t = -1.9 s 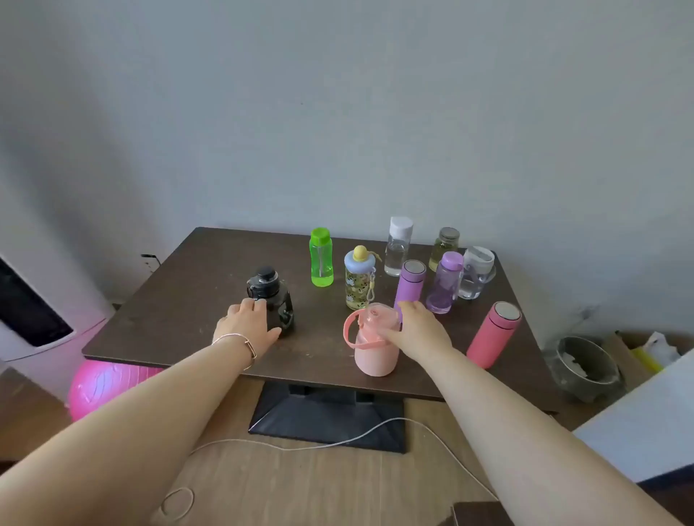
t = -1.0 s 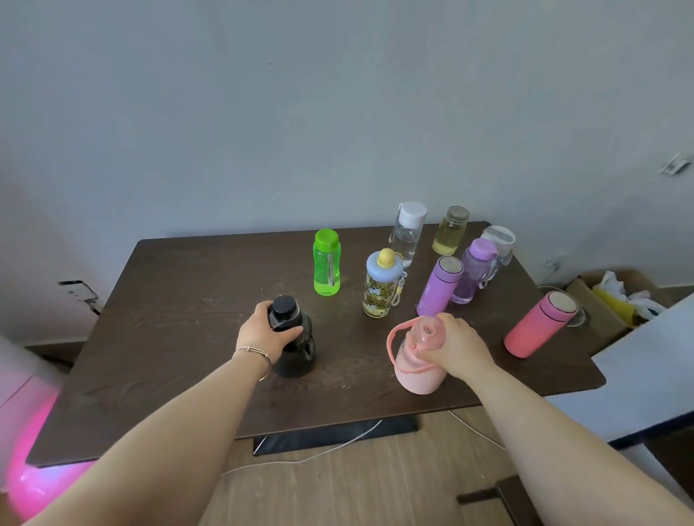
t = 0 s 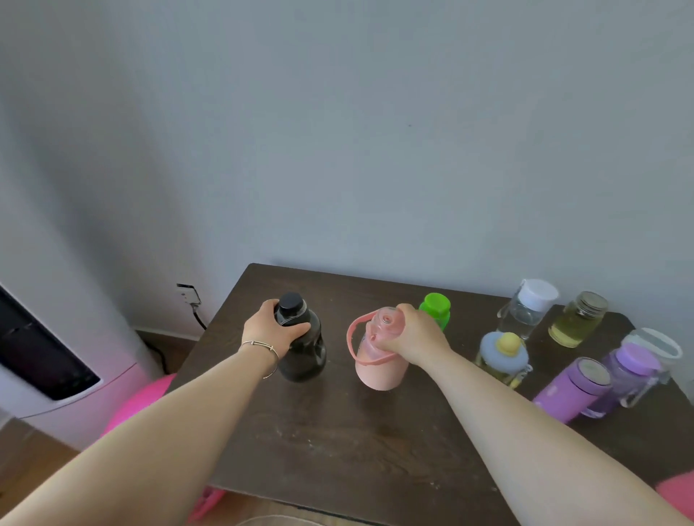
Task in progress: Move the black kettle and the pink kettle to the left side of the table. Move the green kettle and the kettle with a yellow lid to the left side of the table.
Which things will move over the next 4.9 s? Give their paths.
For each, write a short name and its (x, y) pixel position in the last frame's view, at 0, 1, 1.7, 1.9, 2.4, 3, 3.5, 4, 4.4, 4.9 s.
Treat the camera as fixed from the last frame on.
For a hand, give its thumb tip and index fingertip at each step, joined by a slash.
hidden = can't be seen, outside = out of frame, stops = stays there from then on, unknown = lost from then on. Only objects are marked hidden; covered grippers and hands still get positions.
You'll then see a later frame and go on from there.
large black water bottle: (299, 339) (265, 259) stops
pink jug with handle: (381, 350) (316, 272) stops
green plastic bottle: (435, 311) (435, 311) (435, 311) (435, 311) (435, 311) (435, 311) (435, 311) (435, 311) (431, 326) (431, 326)
left hand: (308, 323)/(282, 302) (266, 252)/(258, 239) (270, 247)/(261, 234) (271, 248)/(260, 235) (264, 265)/(260, 230) (286, 300)/(290, 260) (362, 311)/(364, 268) (418, 319)/(411, 276) (439, 330)/(424, 291) (447, 324)/(430, 300)
right hand: (370, 340)/(394, 318) (306, 261)/(326, 254) (300, 258)/(320, 248) (301, 259)/(322, 245) (310, 271)/(315, 245) (335, 306)/(351, 274) (419, 332)/(438, 292) (481, 356)/(510, 321) (482, 357)/(515, 334) (484, 355)/(519, 341)

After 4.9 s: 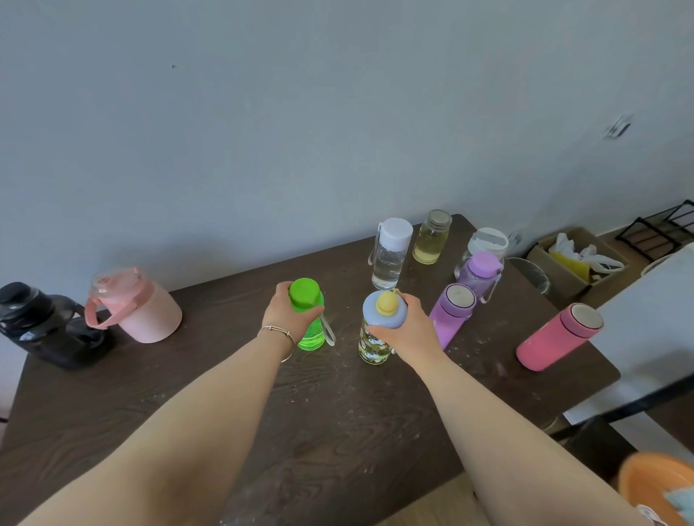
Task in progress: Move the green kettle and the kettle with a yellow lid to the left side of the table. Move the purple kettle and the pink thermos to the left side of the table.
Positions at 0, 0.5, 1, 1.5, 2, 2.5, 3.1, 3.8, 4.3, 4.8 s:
green plastic bottle: (309, 316) (306, 320) (218, 357) (62, 407) (33, 404) (45, 391) (46, 391) (41, 378) stops
patterned bottle with blue and yellow lid: (380, 326) (379, 328) (308, 322) (184, 357) (136, 364) (129, 357) (132, 359) stops
left hand: (323, 309)/(296, 287) (320, 311)/(294, 293) (230, 345)/(195, 331) (56, 392)/(20, 379) (19, 395)/outside (31, 384)/(3, 370) (28, 397)/outside (123, 409)/(115, 345) (341, 385)/(334, 327) (458, 357)/(453, 300)
right hand: (369, 328)/(395, 295) (367, 326)/(394, 295) (292, 328)/(317, 284) (140, 369)/(184, 315) (81, 376)/(130, 324) (78, 368)/(121, 320) (92, 381)/(120, 324) (198, 380)/(214, 325) (415, 384)/(429, 329) (533, 366)/(563, 320)

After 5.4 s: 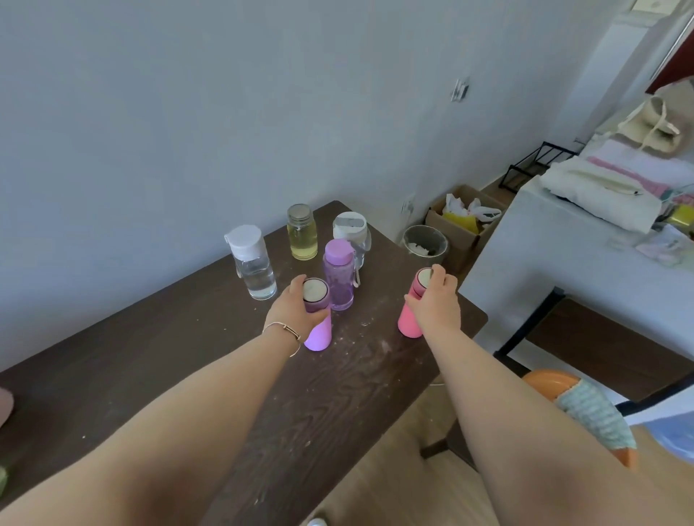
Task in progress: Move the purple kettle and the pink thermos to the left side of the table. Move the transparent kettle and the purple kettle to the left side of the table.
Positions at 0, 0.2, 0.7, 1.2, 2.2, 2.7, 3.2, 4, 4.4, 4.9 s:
purple thermos with steel cap: (318, 316) (317, 315) (301, 329) (161, 416) outside outside outside outside stops
pink thermos with steel cap: (415, 305) (416, 304) (393, 314) (277, 363) outside outside outside outside stops
left hand: (328, 309)/(305, 277) (330, 309)/(311, 284) (312, 325)/(291, 297) (157, 421)/(119, 396) outside outside outside outside (182, 393)/(154, 342) (250, 308)/(220, 268)
right hand: (408, 297)/(434, 269) (411, 297)/(433, 270) (385, 317)/(402, 278) (262, 377)/(267, 330) outside outside outside (63, 489)/(48, 426) (274, 356)/(273, 305) (322, 294)/(320, 258)

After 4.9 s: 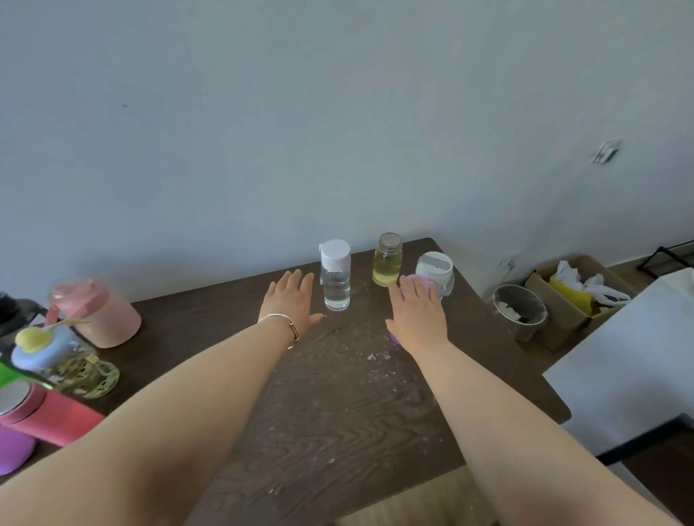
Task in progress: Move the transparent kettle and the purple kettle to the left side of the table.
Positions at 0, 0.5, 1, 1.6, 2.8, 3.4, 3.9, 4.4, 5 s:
tall clear bottle with white cap: (336, 275) (339, 274) (336, 278) (255, 339) outside outside outside stops
translucent purple bottle: (412, 295) (408, 313) (402, 306) (329, 328) (30, 504) (17, 489) (26, 486) stops
left hand: (321, 311)/(308, 270) (347, 269)/(325, 239) (345, 276)/(326, 252) (261, 339)/(234, 306) outside outside outside outside (11, 505)/(7, 427)
right hand: (388, 322)/(396, 287) (397, 306)/(421, 273) (391, 299)/(413, 269) (314, 328)/(333, 288) outside outside outside/(0, 444) outside/(17, 429) (123, 485)/(150, 416)

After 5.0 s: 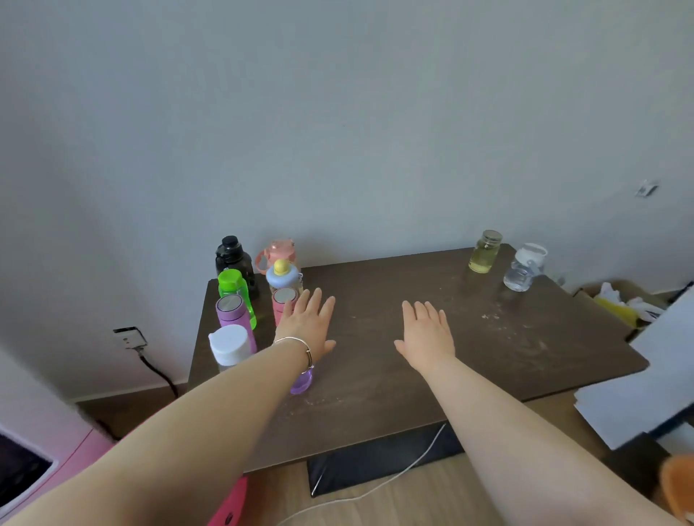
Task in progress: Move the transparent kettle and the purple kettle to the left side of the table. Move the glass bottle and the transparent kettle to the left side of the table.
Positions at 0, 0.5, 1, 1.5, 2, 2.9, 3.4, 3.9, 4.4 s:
glass bottle of yellow liquid: (485, 252) (485, 252) (485, 252) (485, 252) (488, 251) (482, 251) (479, 270) (455, 311) (372, 365)
short clear bottle with white and grey lid: (525, 268) (525, 268) (525, 268) (525, 268) (521, 269) (526, 270) (534, 290) (516, 319) (444, 355)
left hand: (333, 338)/(329, 293) (451, 323)/(447, 285) (489, 291)/(487, 261) (491, 258)/(484, 231) (501, 251)/(480, 240) (496, 252)/(475, 242) (498, 272)/(472, 261) (478, 313)/(445, 301) (395, 373)/(358, 353)
right hand: (395, 335)/(409, 297) (516, 321)/(528, 288) (545, 299)/(557, 274) (533, 267)/(553, 250) (519, 258)/(544, 245) (523, 257)/(549, 247) (531, 278)/(559, 265) (520, 314)/(540, 293) (437, 355)/(467, 327)

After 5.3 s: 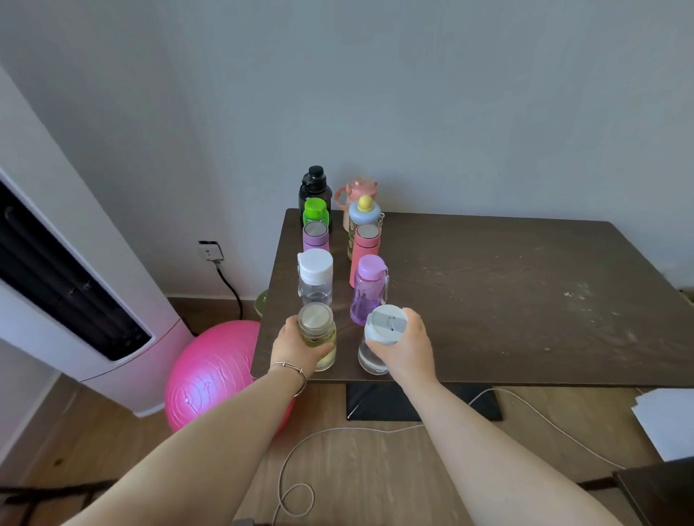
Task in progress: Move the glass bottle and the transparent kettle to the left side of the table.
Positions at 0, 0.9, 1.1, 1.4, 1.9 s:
short clear bottle with white and grey lid: (382, 338) (368, 331) stops
right hand: (365, 341)/(397, 311) (354, 336)/(383, 305) stops

